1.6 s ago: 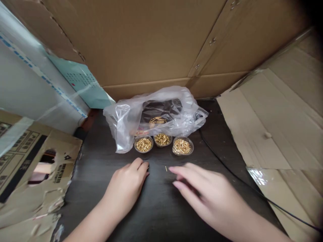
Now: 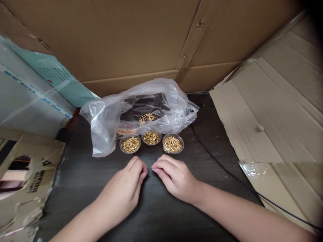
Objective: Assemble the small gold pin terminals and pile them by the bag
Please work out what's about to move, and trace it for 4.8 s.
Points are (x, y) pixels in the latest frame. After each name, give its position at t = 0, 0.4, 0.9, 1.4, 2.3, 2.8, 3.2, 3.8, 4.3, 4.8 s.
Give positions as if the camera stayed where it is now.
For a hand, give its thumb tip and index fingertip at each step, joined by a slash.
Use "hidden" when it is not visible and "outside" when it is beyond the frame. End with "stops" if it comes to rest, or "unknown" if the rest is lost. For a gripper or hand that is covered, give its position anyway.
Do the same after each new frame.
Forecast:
left hand: (144, 171)/(145, 176) (158, 166)/(157, 174) (159, 173)/(157, 175) (156, 172)/(154, 176) (149, 171)/(154, 171) (150, 173)/(154, 172) (151, 174)/(155, 174) stops
right hand: (156, 170)/(152, 172) (162, 170)/(156, 169) (160, 170)/(157, 171) (160, 171)/(158, 173) (159, 173)/(158, 174) (158, 175)/(159, 178) (159, 172)/(156, 173) (160, 172)/(158, 174) (161, 172)/(158, 176) (161, 172)/(159, 178)

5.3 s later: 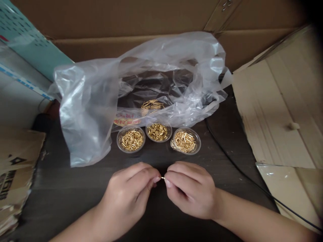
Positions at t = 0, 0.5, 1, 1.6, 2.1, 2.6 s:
left hand: (152, 176)/(160, 181) (154, 176)/(162, 184) (156, 175)/(164, 182) (158, 173)/(160, 183) stops
right hand: (170, 179)/(166, 187) (167, 176)/(165, 184) (167, 176)/(169, 184) (165, 172)/(168, 180) stops

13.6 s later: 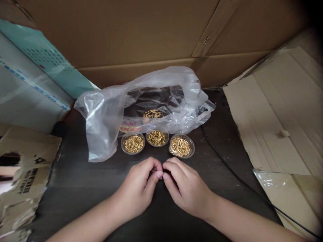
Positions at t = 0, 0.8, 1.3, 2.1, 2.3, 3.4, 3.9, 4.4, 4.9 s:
left hand: (161, 171)/(161, 176) (173, 178)/(165, 186) (174, 186)/(167, 184) (164, 178)/(162, 188) (162, 179)/(162, 187) (166, 179)/(167, 186) (164, 177)/(165, 184) (165, 182)/(167, 186) (165, 182)/(168, 188)
right hand: (167, 173)/(162, 176) (172, 183)/(169, 183) (171, 180)/(168, 181) (167, 183)/(169, 190) (168, 184)/(169, 191) (172, 178)/(171, 183) (173, 178)/(171, 183) (171, 182)/(174, 191) (176, 183)/(179, 194)

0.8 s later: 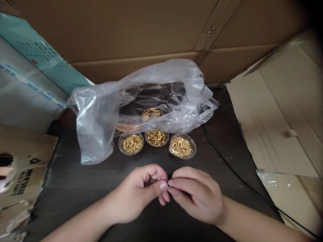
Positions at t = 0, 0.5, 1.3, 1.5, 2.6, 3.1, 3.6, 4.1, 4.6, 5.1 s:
left hand: (173, 181)/(165, 188) (174, 188)/(167, 186) (163, 180)/(162, 190) (162, 181)/(162, 189) (166, 181)/(166, 188) (164, 179)/(165, 185) (164, 183)/(167, 188) (165, 183)/(167, 190) (166, 184)/(167, 190) (165, 190)/(165, 198)
right hand: (171, 185)/(168, 186) (170, 183)/(168, 184) (167, 185)/(169, 192) (167, 185)/(169, 193) (172, 180)/(170, 185) (172, 180)/(170, 185) (170, 183)/(174, 192) (176, 185)/(179, 196) (171, 182)/(173, 191) (169, 186)/(176, 196)

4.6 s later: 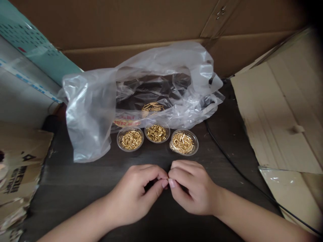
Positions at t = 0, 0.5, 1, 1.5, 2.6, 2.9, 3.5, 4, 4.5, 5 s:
left hand: (167, 181)/(167, 188) (165, 187)/(165, 195) (163, 180)/(166, 186) (160, 173)/(163, 180) (162, 175)/(161, 183) (164, 176)/(163, 184) (159, 177)/(161, 185) (163, 177)/(163, 186) (164, 178)/(166, 190) (165, 179)/(166, 192)
right hand: (171, 179)/(174, 189) (170, 183)/(177, 193) (168, 183)/(173, 193) (169, 175)/(170, 180) (171, 176)/(168, 181) (171, 177)/(167, 179) (166, 178)/(169, 181) (172, 182)/(177, 192) (175, 183)/(185, 191) (174, 183)/(186, 193)

